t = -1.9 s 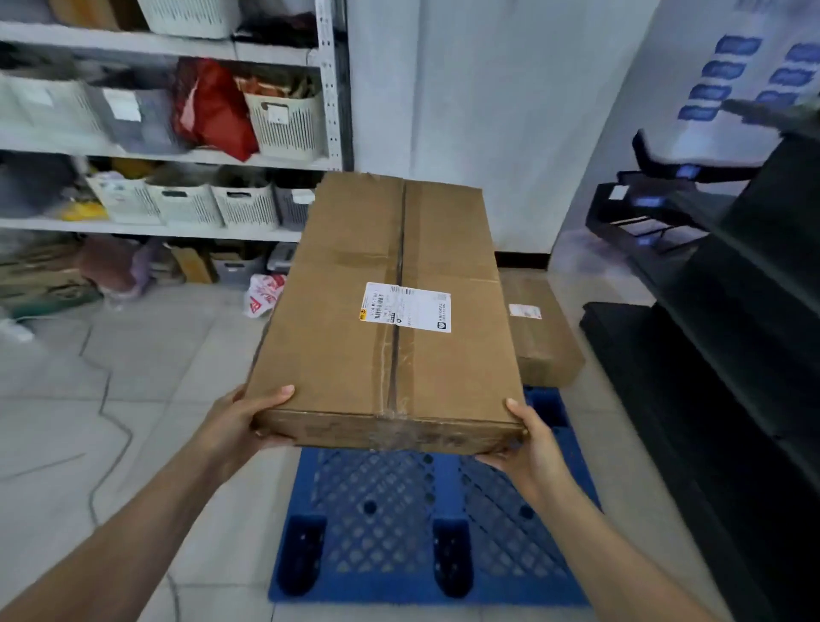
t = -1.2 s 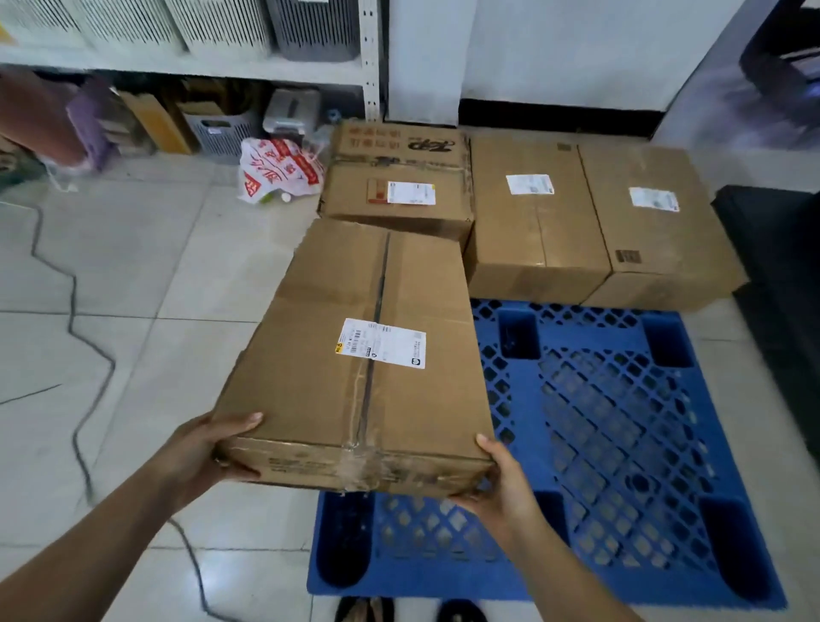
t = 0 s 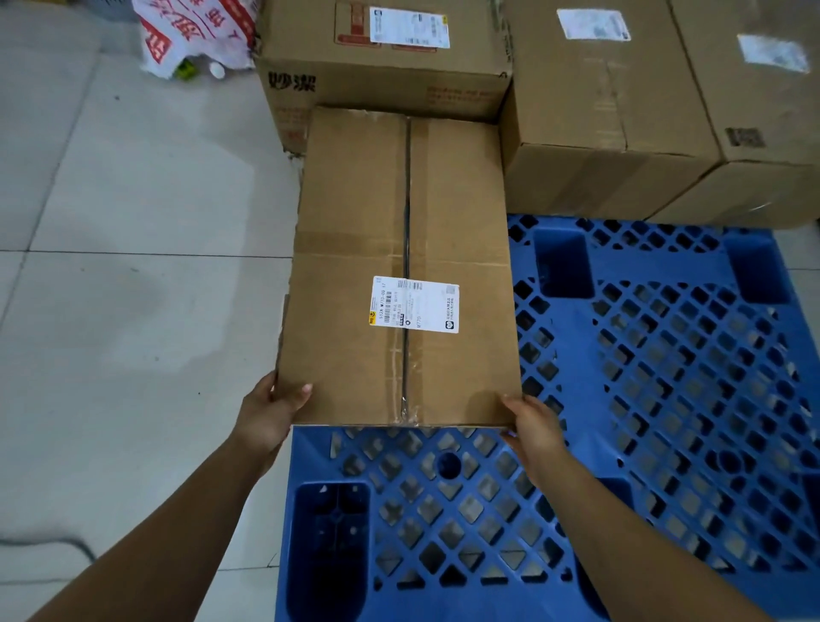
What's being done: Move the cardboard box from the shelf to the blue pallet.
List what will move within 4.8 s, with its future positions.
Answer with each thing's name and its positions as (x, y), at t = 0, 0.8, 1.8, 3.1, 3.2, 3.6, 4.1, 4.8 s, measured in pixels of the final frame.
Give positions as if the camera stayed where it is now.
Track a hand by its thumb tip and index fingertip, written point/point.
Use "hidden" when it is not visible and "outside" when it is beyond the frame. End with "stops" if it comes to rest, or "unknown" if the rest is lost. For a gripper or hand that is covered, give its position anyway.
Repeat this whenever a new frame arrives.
cardboard box with dark taped seam: (401, 269) (477, 305) stops

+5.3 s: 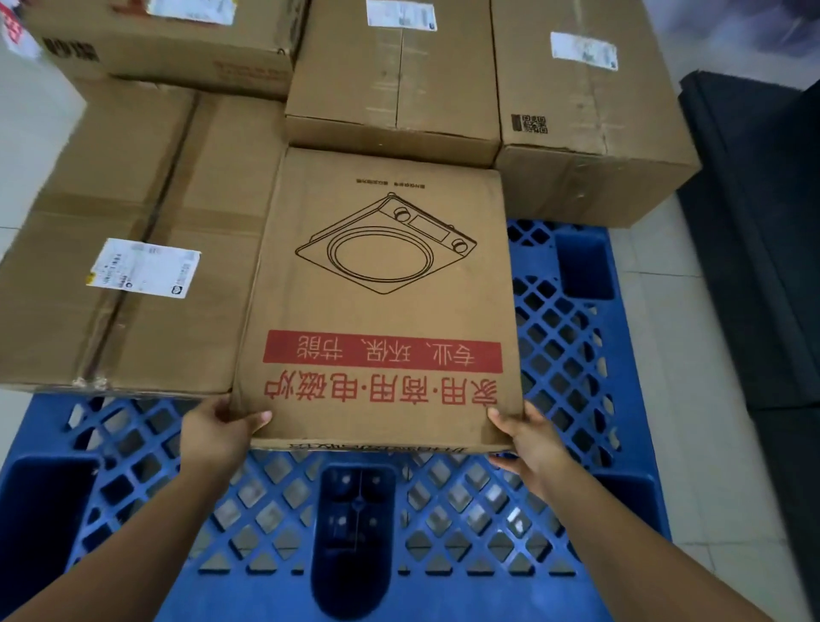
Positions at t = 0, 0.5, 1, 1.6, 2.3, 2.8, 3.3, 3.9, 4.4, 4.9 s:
induction cooker box with red print: (382, 298) (383, 297) (372, 274) stops
left hand: (268, 412)/(245, 399) (280, 384)/(248, 365) unknown
right hand: (487, 410)/(495, 397) (495, 388)/(511, 378) unknown

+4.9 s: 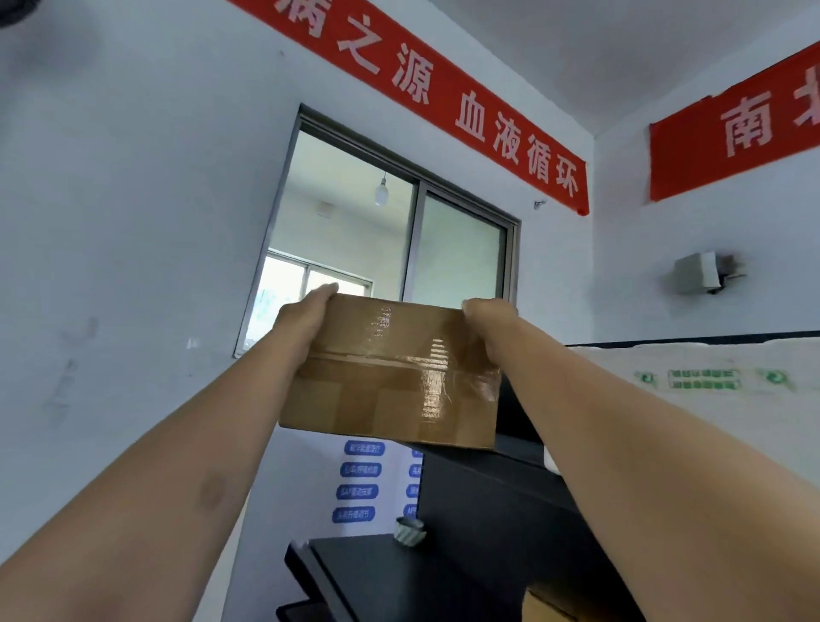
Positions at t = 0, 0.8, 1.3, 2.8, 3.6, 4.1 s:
long GMETAL cardboard box: (391, 372) outside hidden hidden hidden hidden

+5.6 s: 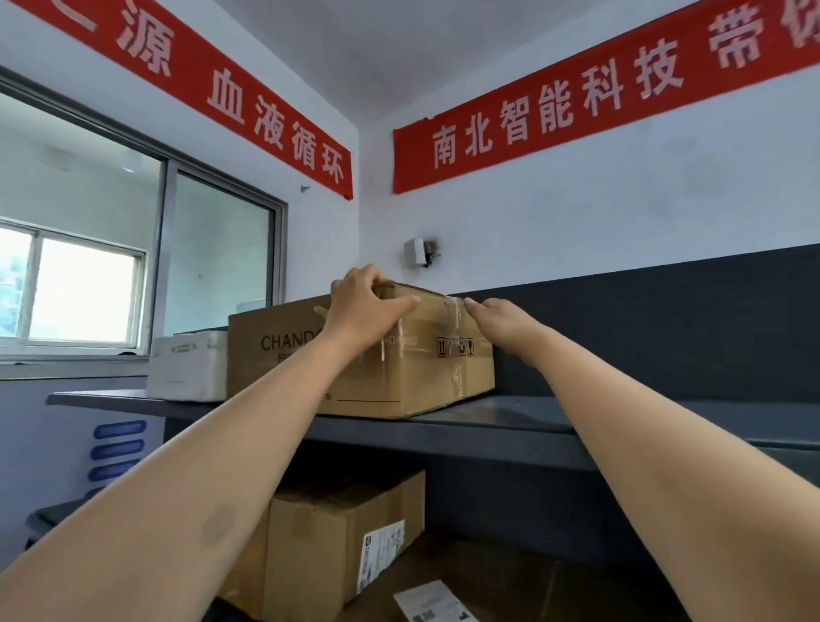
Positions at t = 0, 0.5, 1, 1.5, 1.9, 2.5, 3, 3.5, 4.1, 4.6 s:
CHANDO cardboard box: (365, 355) (341, 372) hidden hidden hidden hidden hidden hidden hidden hidden
left hand: (413, 293)/(388, 292) (201, 267)/(228, 304) outside unknown
right hand: (472, 296)/(478, 305) (464, 257)/(482, 303) (470, 314)/(496, 388) unknown

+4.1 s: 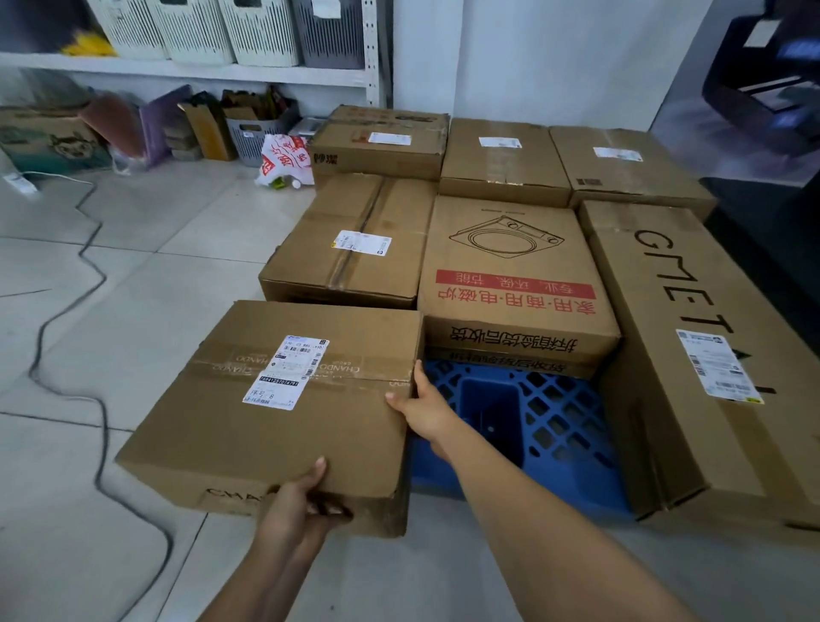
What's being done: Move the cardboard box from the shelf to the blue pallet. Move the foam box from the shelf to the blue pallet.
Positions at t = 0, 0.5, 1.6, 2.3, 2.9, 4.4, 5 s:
CHANDO cardboard box: (282, 408) (253, 397) (303, 344) stops
left hand: (329, 462)/(325, 453) (294, 455)/(289, 445) (382, 347)/(375, 369) unknown
right hand: (388, 397)/(421, 362) (358, 395)/(393, 359) (465, 285)/(458, 286) unknown

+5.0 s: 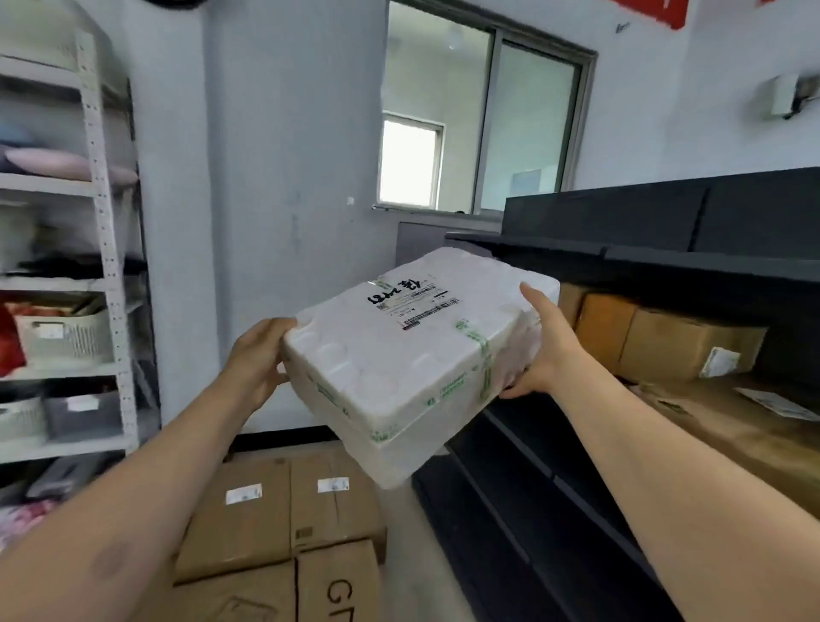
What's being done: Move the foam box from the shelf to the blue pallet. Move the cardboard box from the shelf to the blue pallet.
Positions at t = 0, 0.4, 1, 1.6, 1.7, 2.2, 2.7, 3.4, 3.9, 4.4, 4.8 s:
white foam box: (416, 359) (197, 504) outside outside outside outside outside outside outside hidden hidden
left hand: (301, 319)/(301, 324) (89, 520)/(119, 525) outside outside outside outside outside outside (207, 515)/(211, 488) (484, 358)/(479, 337) (675, 380)/(655, 357)
right hand: (510, 288)/(515, 324) (263, 472)/(300, 486) outside outside outside outside outside outside (334, 544)/(342, 529) (670, 392)/(663, 376) outside

